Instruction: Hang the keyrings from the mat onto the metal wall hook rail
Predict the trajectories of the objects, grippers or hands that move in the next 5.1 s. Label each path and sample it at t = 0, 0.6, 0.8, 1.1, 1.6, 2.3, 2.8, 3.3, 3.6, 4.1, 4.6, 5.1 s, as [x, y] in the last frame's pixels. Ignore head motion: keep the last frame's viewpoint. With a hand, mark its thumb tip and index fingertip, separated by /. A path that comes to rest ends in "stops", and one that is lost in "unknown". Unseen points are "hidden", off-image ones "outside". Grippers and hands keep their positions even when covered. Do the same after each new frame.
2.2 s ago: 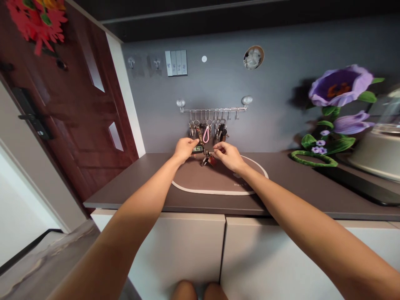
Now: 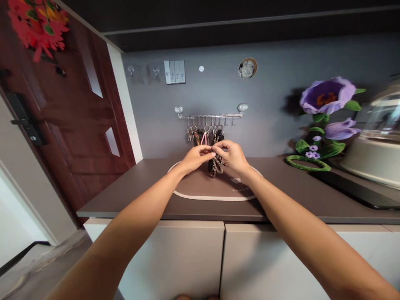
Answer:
keyring with black car fob and braided loop: [215, 164] [212, 164] [210, 162] [208, 160] [219, 147] [226, 136] stops
left hand: [214, 155]/[215, 149] [212, 152]/[211, 153] [210, 150]/[208, 152] [209, 147]/[207, 149] [207, 150]/[208, 148] [209, 156]/[211, 159] [209, 157]/[211, 160] [209, 157]/[211, 161] [209, 158]/[211, 161] [212, 161]/[213, 163] [212, 164]/[214, 166] [212, 164]/[214, 166]
right hand: [214, 147]/[214, 149] [213, 146]/[212, 149] [213, 147]/[211, 149] [213, 148]/[212, 148] [225, 133]/[224, 137] [232, 123]/[231, 125] [231, 124]/[231, 125] [230, 127]/[229, 128] [231, 128]/[231, 129] [229, 146]/[229, 147] [225, 163]/[225, 162] [225, 162]/[225, 164]

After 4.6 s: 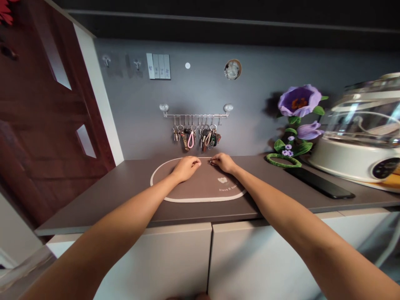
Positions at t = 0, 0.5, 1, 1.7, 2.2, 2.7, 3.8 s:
keyring with small red tag: [213, 163] [212, 163] [214, 161] [220, 146] [222, 129] [223, 132] [220, 132]
left hand: [200, 163]/[201, 165] [200, 164]/[201, 166] [200, 163]/[202, 163] [201, 161]/[202, 166] [201, 159]/[202, 164] [201, 158]/[202, 163] [194, 158]/[177, 129]
right hand: [212, 162]/[212, 161] [211, 161]/[212, 163] [211, 155]/[212, 158] [221, 139]/[221, 142] [225, 122]/[224, 124] [224, 125]/[224, 128] [211, 156]/[231, 133]

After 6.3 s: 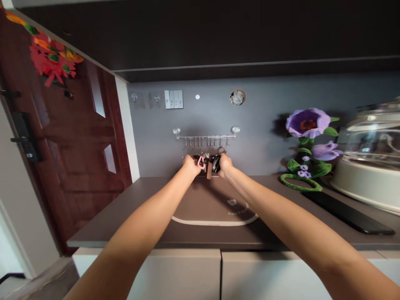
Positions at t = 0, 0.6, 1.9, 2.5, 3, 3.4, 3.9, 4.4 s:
keyring with black car fob and braided loop: [217, 162] [231, 189] [236, 188] stops
small keyring with silver keys: [186, 155] [186, 155] [186, 155] [186, 155] [179, 192] [177, 188] [175, 178] [176, 177]
keyring with pink loop strap: [201, 162] [186, 191] stops
keyring with dark fob and brown leather tab: [209, 168] [213, 192] stops
left hand: [195, 155]/[197, 152] [183, 185]/[184, 182] [171, 173]/[172, 196] [181, 183]/[182, 184] [177, 192]/[178, 192] [176, 185]/[177, 187] [171, 172]/[174, 176] [170, 171]/[174, 173]
right hand: [216, 156]/[214, 158] [228, 178]/[226, 176] [213, 173]/[215, 197] [193, 174]/[192, 170] [191, 178]/[188, 176] [191, 177]/[188, 175] [188, 179]/[186, 176] [182, 181]/[181, 179]

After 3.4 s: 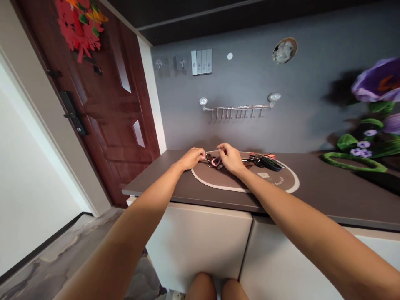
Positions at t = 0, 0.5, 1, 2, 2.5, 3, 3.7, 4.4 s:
small keyring with silver keys: [205, 160] [203, 150] [205, 149] [211, 151] [211, 149] [215, 130] [212, 122] [212, 127]
left hand: [205, 157]/[205, 159] [200, 144]/[203, 148] [200, 142]/[203, 145] [209, 148]/[211, 149] [212, 146]/[212, 148] [206, 148]/[207, 153] [206, 149]/[207, 154] [200, 148]/[202, 151]
right hand: [220, 150]/[217, 148] [217, 151]/[214, 149] [212, 153]/[210, 151] [215, 148]/[215, 151] [214, 146]/[215, 149] [218, 125]/[219, 126] [215, 118]/[215, 117] [216, 125]/[215, 123]

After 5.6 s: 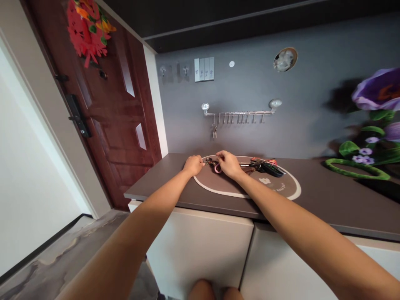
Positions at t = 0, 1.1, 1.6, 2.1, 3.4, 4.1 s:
keyring with brown patterned strap: [207, 162] [205, 156] [209, 156] [210, 156] [218, 159] [222, 141]
left hand: [204, 164]/[203, 164] [201, 149]/[203, 153] [204, 146]/[205, 151] [204, 145]/[207, 151] [208, 154]/[210, 154] [210, 155]/[212, 155]
right hand: [219, 159]/[215, 155] [216, 156]/[212, 153] [213, 153]/[212, 152] [214, 152]/[211, 152] [220, 145]/[219, 146] [223, 128]/[224, 131]

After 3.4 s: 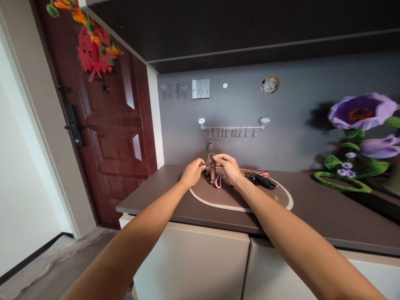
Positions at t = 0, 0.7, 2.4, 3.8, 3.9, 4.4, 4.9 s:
keyring with brown patterned strap: [212, 171] [216, 154] [216, 150] stops
keyring with black-headed key: [207, 176] [207, 176] [207, 176] [210, 175] [210, 175] [209, 174] [213, 169]
left hand: [204, 166]/[206, 166] [205, 167]/[207, 166] [200, 165]/[202, 169] [209, 171]/[211, 173] [208, 171]/[210, 174] [208, 166]/[209, 169] [210, 161]/[210, 163]
right hand: [215, 157]/[214, 158] [217, 141]/[218, 144] [216, 139]/[216, 142] [221, 169]/[217, 168] [221, 169]/[216, 168] [219, 171]/[215, 171] [217, 166]/[215, 162]

